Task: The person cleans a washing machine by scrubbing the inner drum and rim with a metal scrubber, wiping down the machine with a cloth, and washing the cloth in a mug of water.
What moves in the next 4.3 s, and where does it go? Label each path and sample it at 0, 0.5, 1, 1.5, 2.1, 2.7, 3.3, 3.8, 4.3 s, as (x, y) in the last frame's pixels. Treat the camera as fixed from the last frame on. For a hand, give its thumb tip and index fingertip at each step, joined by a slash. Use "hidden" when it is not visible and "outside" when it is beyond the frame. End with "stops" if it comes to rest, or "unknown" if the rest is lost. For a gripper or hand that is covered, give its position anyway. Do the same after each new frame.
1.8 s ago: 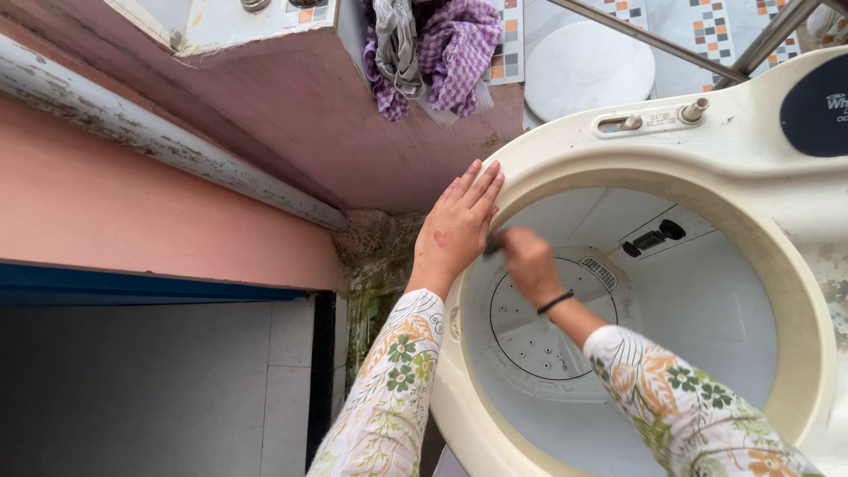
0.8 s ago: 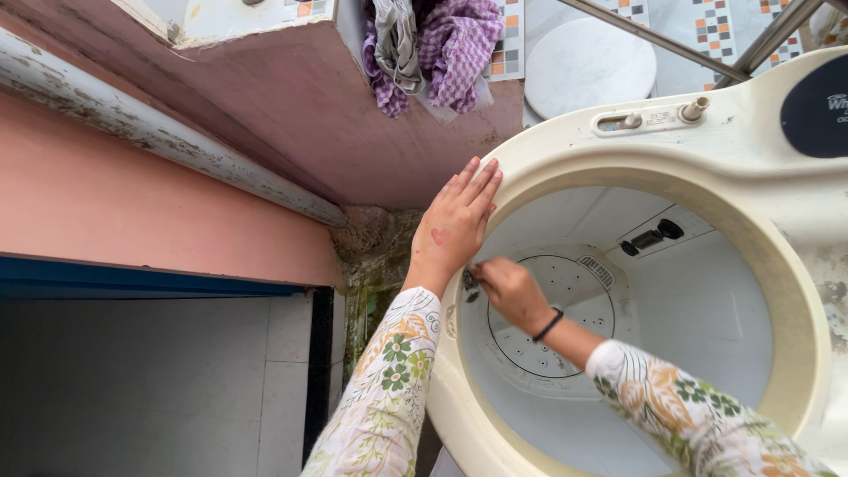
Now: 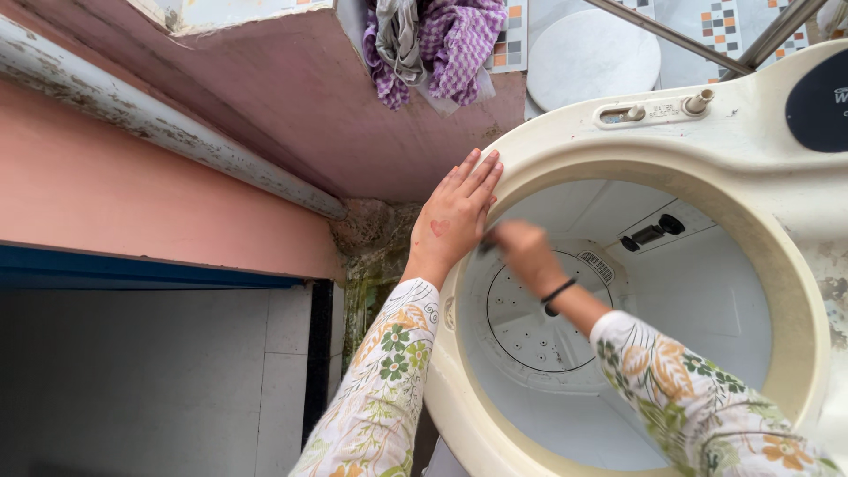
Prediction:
dark metal scrubber: (488, 242) (497, 226) (470, 280) (496, 221) (495, 219) (481, 274) (475, 298) (476, 267) (478, 315)
left hand: (492, 197)/(501, 163) (488, 198)/(502, 165) (439, 285)/(445, 242) (456, 284)/(446, 249) (463, 300)/(449, 267) (459, 302)/(448, 263) (449, 305)/(430, 263) (442, 318)/(434, 267) (443, 311)/(431, 266)
right hand: (498, 240)/(492, 241) (505, 221)/(500, 222) (485, 271)/(475, 267) (504, 208)/(499, 206) (505, 204)/(497, 206) (485, 257)/(478, 261) (486, 268)/(480, 270) (478, 265)/(475, 263) (487, 291)/(482, 290)

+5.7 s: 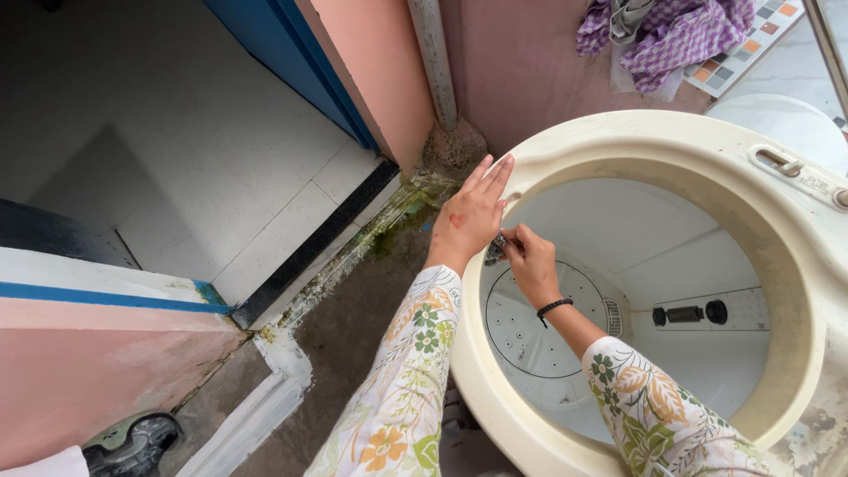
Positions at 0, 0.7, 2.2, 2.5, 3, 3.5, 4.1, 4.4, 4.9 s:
dark metal scrubber: (496, 248) (496, 266) (626, 195) (660, 211) (667, 202) (605, 187) (633, 192) (600, 183) (660, 196)
left hand: (502, 201)/(511, 157) (505, 195)/(516, 162) (533, 187)/(569, 151) stops
right hand: (506, 240)/(507, 238) (500, 259)/(500, 255) (634, 203)/(637, 194) (676, 216)/(677, 211) (668, 201)/(665, 197) (622, 187)/(618, 184) (651, 197)/(649, 192) (612, 186)/(612, 182) (677, 204)/(678, 204)

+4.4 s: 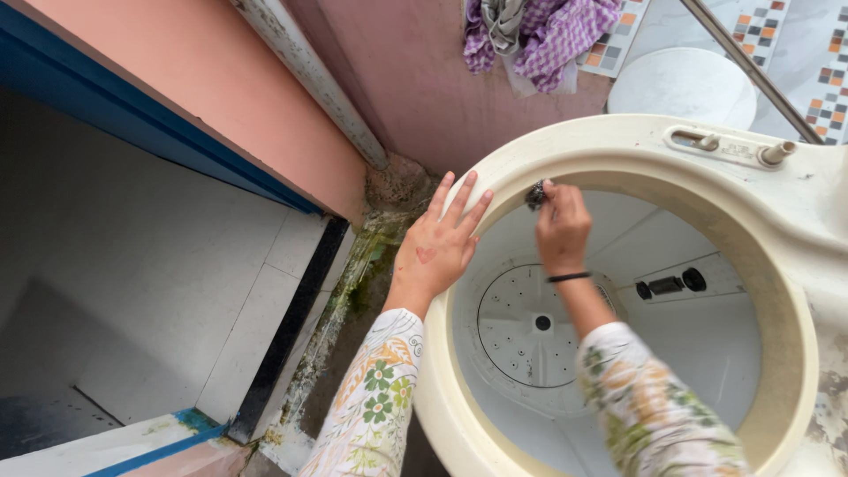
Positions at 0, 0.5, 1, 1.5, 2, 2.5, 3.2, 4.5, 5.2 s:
dark metal scrubber: (537, 195) (598, 185) (655, 207) (801, 300) (789, 312) hidden hidden hidden (810, 413)
left hand: (472, 237)/(492, 191) (473, 238)/(492, 193) (476, 240)/(497, 194) (483, 220)/(511, 167) (491, 216)/(524, 161) (501, 215)/(533, 165) (500, 209)/(528, 160) (497, 205)/(525, 155) (500, 197)/(526, 148)
right hand: (549, 194)/(547, 190) (618, 187)/(619, 187) (672, 207)/(675, 206) (796, 300)/(809, 298) (787, 318)/(794, 315) (747, 312)/(752, 315) (740, 271)/(749, 280) (718, 266)/(720, 272) (810, 408)/(828, 399)

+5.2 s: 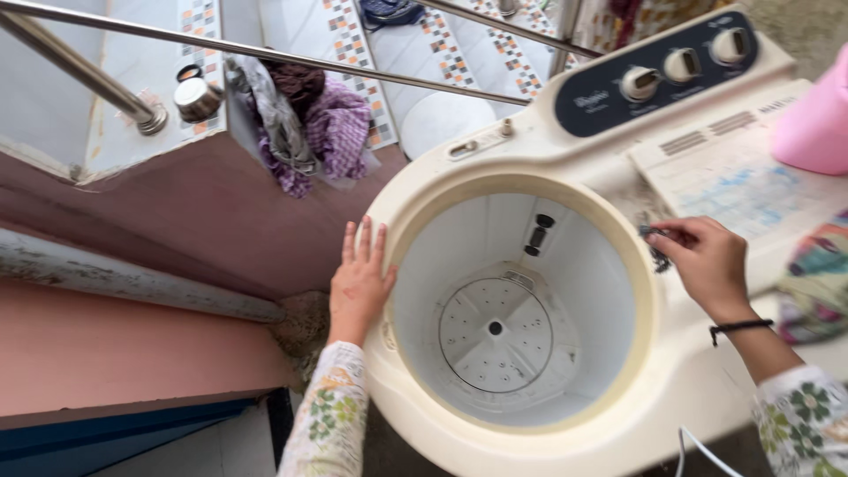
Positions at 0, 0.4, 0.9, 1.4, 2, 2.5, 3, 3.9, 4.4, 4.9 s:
dark metal scrubber: (655, 246) (759, 253) (760, 255) (761, 198) stops
pink and green patterned cloth: (818, 281) (818, 281) (818, 281) (818, 281) outside outside (841, 343) (773, 368) outside (847, 374)
left hand: (391, 268)/(381, 226) (482, 259)/(468, 227) (777, 238)/(765, 225) (711, 203)/(686, 186) outside (819, 341)/(809, 300) (530, 399)/(517, 371) (493, 422)/(460, 385) (715, 401)/(678, 358) (514, 460)/(478, 435)
right hand: (652, 244)/(654, 231) (774, 241)/(757, 242) (813, 247)/(798, 245) outside (830, 222)/(832, 245) outside/(834, 277) (769, 347)/(756, 306) (816, 323)/(757, 302) outside (772, 349)/(778, 313)

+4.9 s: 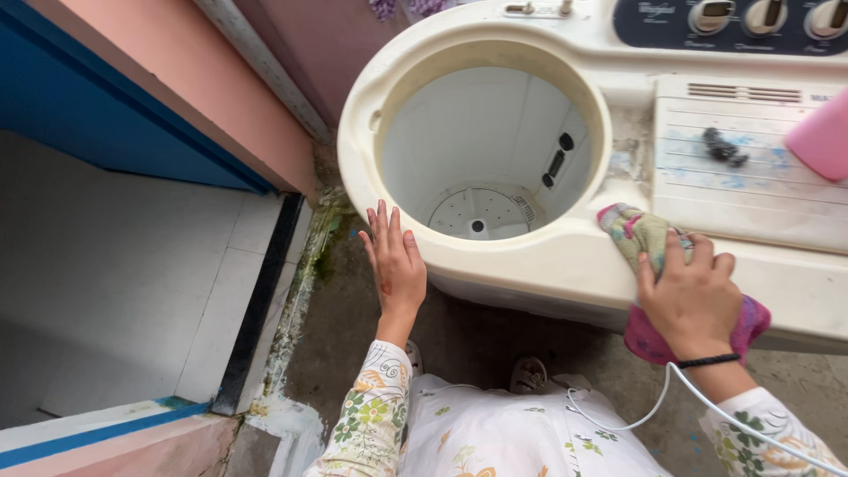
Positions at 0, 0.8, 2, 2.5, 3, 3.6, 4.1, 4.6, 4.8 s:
pink and green patterned cloth: (678, 282) (534, 262) (592, 253) (592, 253) (592, 253) (592, 253) (592, 253) (625, 262) (613, 266)
left hand: (409, 233)/(395, 208) (439, 260)/(451, 232) (427, 292)/(433, 229) (412, 302)/(432, 238) (432, 266)/(433, 264) (410, 249)/(410, 246) (442, 272)/(450, 256) (435, 248)/(438, 249) (429, 257)/(430, 251)
right hand: (646, 260)/(670, 238) (558, 235)/(568, 223) (504, 283)/(501, 249) (491, 284)/(487, 248) (451, 275)/(453, 263) (452, 273)/(449, 261) (532, 246)/(543, 238) (585, 257)/(599, 236) (565, 259)/(562, 245)

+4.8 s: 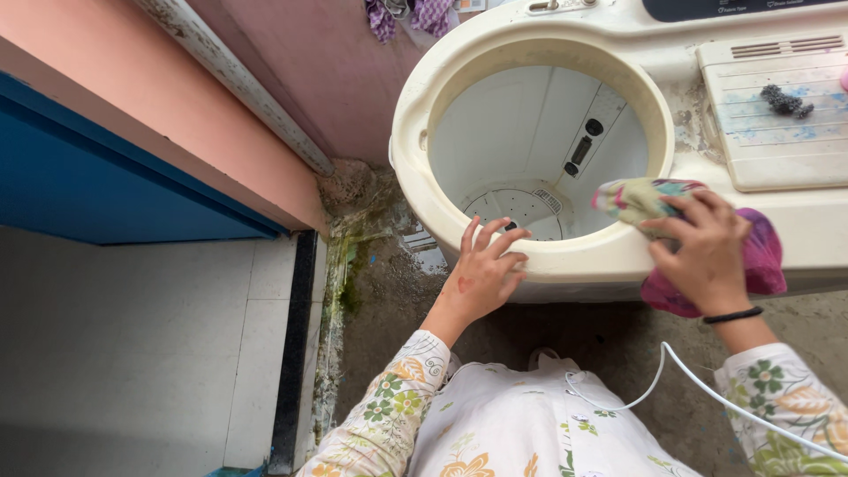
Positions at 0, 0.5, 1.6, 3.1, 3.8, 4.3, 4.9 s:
pink and green patterned cloth: (700, 241) (673, 227) stops
left hand: (521, 271)/(520, 266) (520, 273)/(515, 268) (503, 263)/(499, 263) (355, 265)/(344, 264) (387, 242)/(372, 215) (413, 226)/(413, 228) (373, 270)/(365, 235)
right hand: (653, 244)/(646, 231) (534, 281)/(541, 277) (555, 271)/(561, 263) (364, 217)/(367, 219) (402, 180)/(395, 211) (479, 174)/(468, 199) (471, 216)/(471, 203)

